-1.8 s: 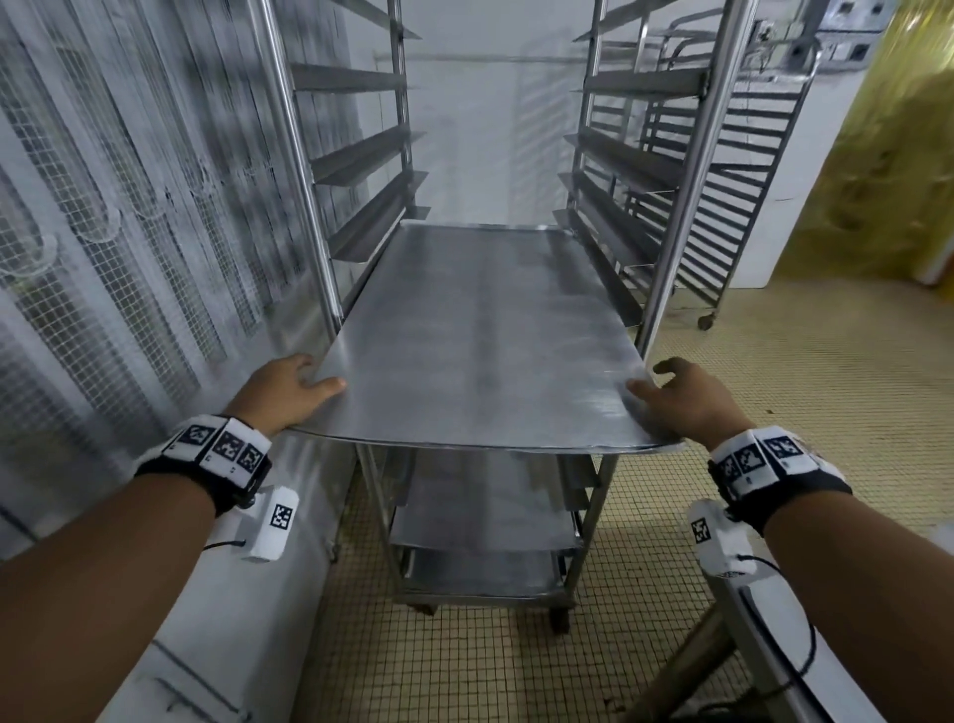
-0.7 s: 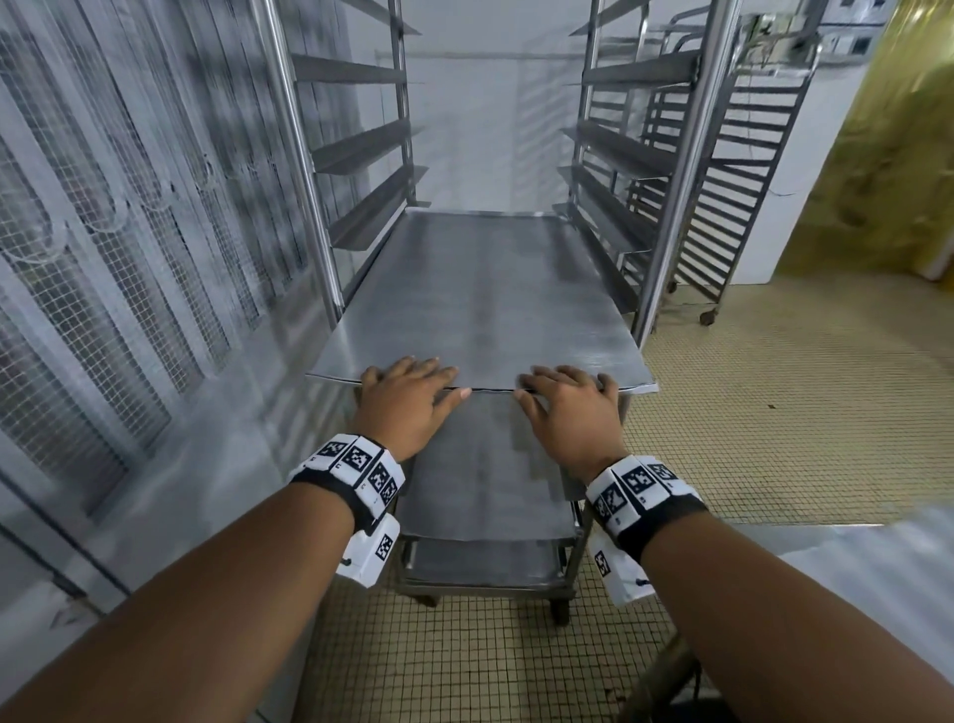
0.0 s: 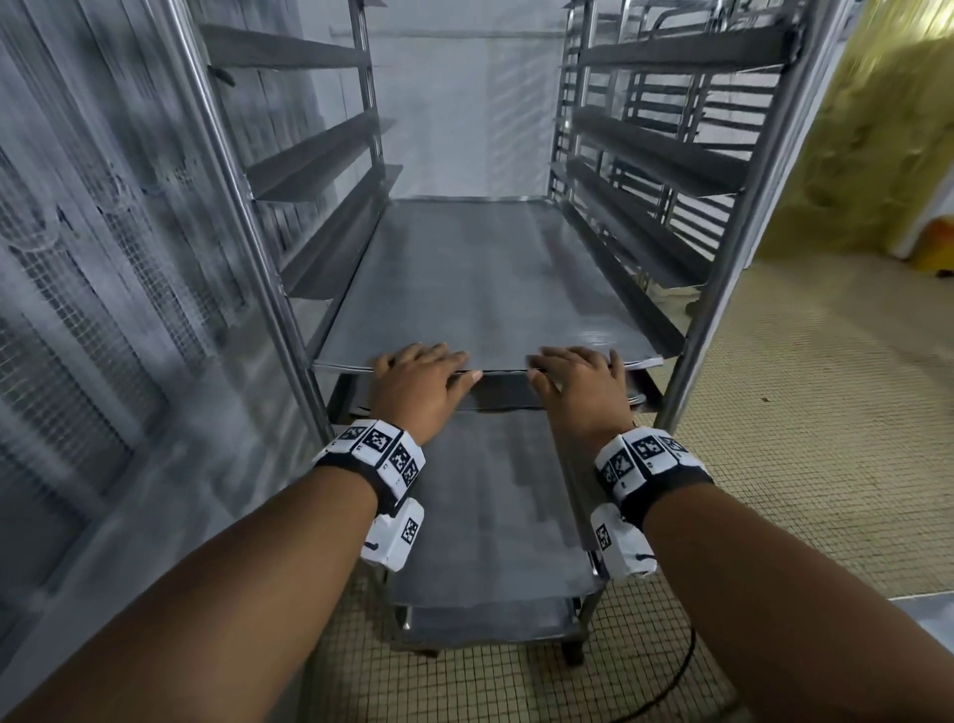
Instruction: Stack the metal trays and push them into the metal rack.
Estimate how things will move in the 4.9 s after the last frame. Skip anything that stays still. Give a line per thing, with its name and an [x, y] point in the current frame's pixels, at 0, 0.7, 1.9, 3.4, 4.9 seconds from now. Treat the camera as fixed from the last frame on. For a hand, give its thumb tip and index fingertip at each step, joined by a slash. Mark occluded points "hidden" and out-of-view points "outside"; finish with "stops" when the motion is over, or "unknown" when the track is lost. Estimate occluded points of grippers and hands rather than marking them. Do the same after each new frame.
left hand: [475, 372]/[465, 355] [587, 440]/[571, 401] outside outside outside
right hand: [534, 369]/[529, 358] [657, 461]/[667, 426] outside unknown

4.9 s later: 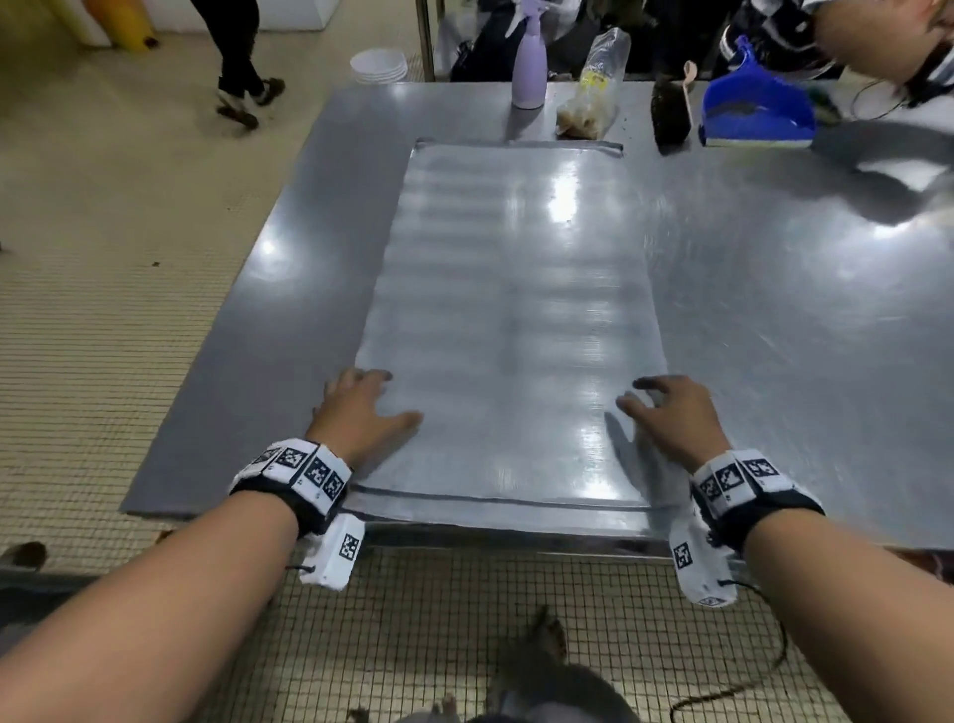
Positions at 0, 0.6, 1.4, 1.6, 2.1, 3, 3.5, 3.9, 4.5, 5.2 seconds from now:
flat metal tray: [517, 310] [498, 343] [575, 436] [588, 448] [610, 491] [591, 462] [618, 471] [589, 525] outside outside
left hand: [421, 416]/[389, 384] [434, 531]/[415, 519] [504, 650]/[472, 621] [448, 606]/[383, 557] [461, 704]/[426, 609] [449, 571]/[428, 532] [455, 571]/[444, 564] outside unknown
right hand: [616, 399]/[630, 388] [567, 543]/[583, 526] [668, 638]/[672, 596] [746, 598]/[788, 548] [802, 688]/[785, 598] [788, 552]/[787, 542] [820, 511]/[818, 500] [789, 455]/[765, 429] outside/[483, 692] outside

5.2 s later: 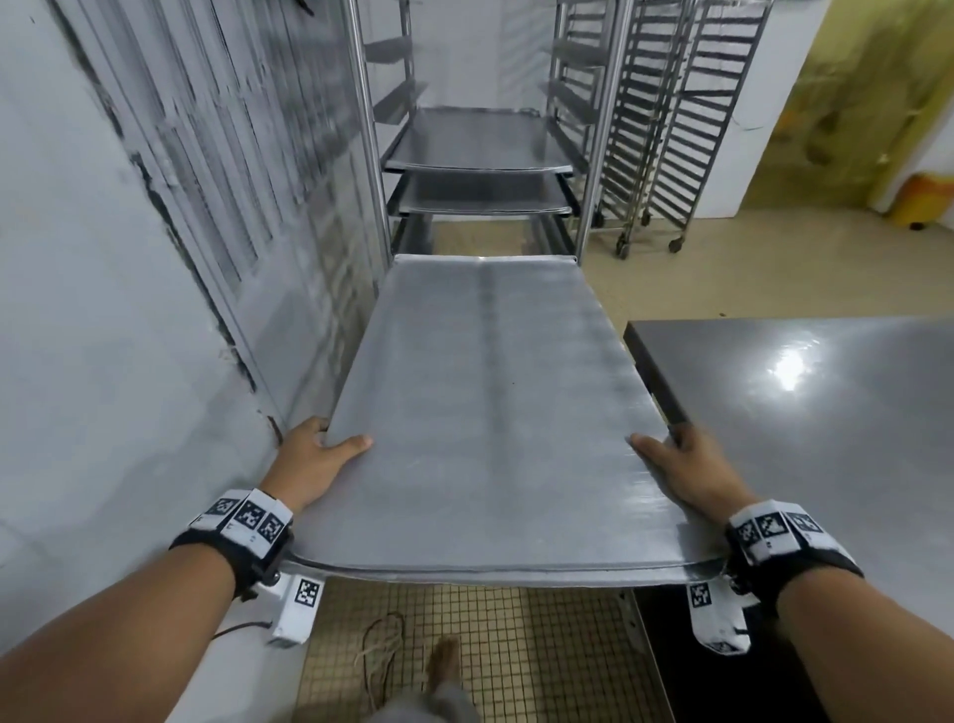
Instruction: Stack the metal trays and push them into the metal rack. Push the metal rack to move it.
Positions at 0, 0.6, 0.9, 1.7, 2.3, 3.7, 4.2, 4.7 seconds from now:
flat metal tray: [495, 405] [483, 319] [476, 290] [488, 259] [479, 245] [482, 224] [475, 222] [479, 216]
left hand: [369, 438]/[354, 432] [392, 356]/[375, 360] [400, 338]/[383, 336] [419, 290]/[404, 295] [421, 256]/[408, 263] [464, 280]/[455, 279] [457, 254]/[451, 258] [448, 259]/[447, 247]
right hand: [632, 433]/[657, 455] [585, 357]/[613, 374] [574, 336]/[591, 335] [560, 287]/[576, 292] [545, 258]/[558, 261] [505, 275]/[508, 278] [500, 249]/[502, 249] [510, 247]/[511, 244]

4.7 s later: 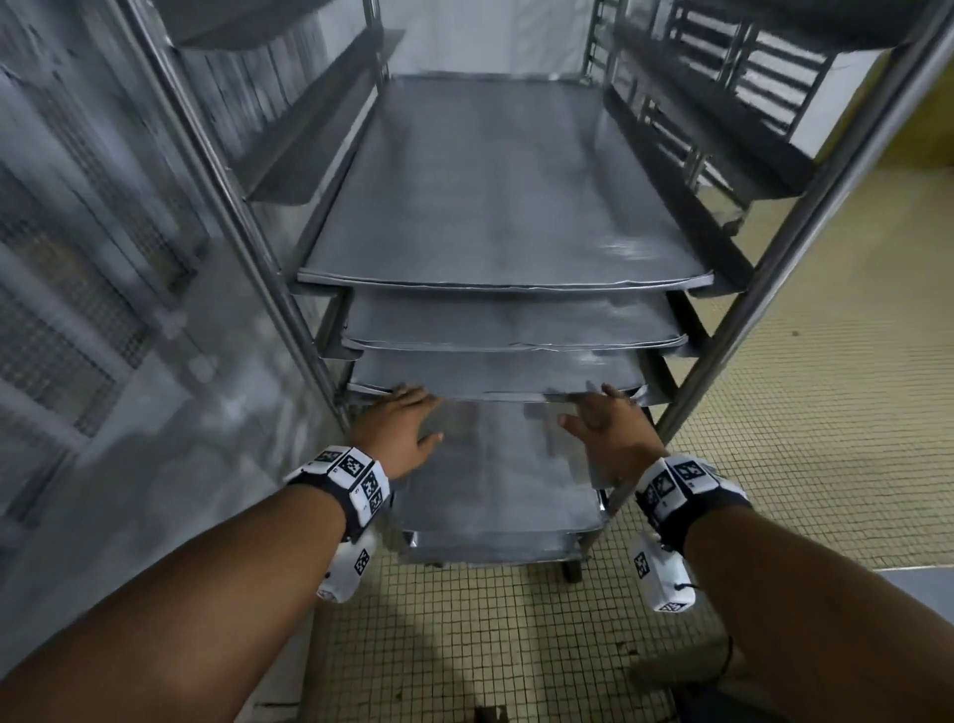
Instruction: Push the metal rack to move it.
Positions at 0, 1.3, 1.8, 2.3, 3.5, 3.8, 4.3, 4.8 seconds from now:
stack of metal trays: [499, 176] [499, 176] [499, 176] [500, 185] [499, 164] [484, 153] [461, 134] [442, 116]
wheeled metal rack: [499, 268] [515, 62] [525, 67] [532, 73] [520, 68] [499, 52] [466, 31] [443, 16]
flat metal tray: [496, 371] [496, 371] [496, 371] [521, 377] [518, 330] [500, 306] [470, 265] [449, 232]
left hand: [442, 430]/[439, 392] outside outside outside outside outside outside outside
right hand: [561, 417]/[562, 396] outside outside outside outside outside outside outside

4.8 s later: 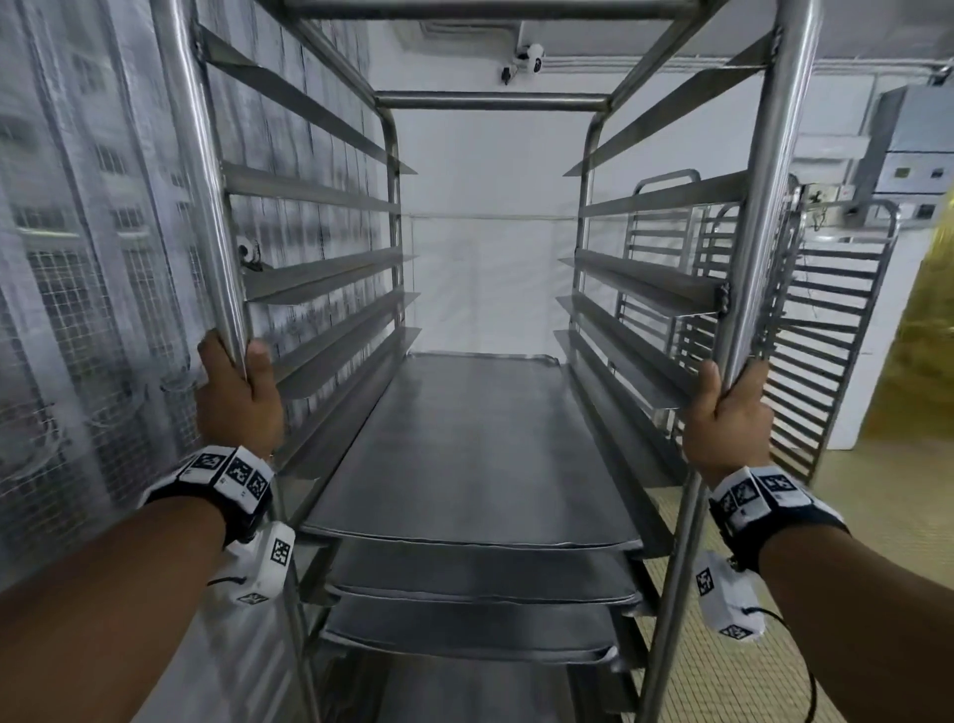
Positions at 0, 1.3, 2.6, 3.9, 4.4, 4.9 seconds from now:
stack of metal trays: [477, 440] [460, 366] [476, 320] [482, 299] stops
wheeled metal rack: [484, 388] [453, 327] [476, 291] [483, 274] stops
flat metal tray: [471, 629] [449, 470] [472, 385] [479, 348] [477, 340] [477, 336]
left hand: [249, 338]/[208, 327] [330, 294]/[313, 288] [396, 271]/[382, 269] [423, 260]/[411, 259] [424, 259]/[414, 258] [428, 258]/[419, 257]
right hand: [715, 366]/[739, 374] [599, 308]/[613, 318] [566, 278]/[576, 284] [550, 266]/[558, 271] [543, 263]/[550, 269] [542, 263]/[550, 268]

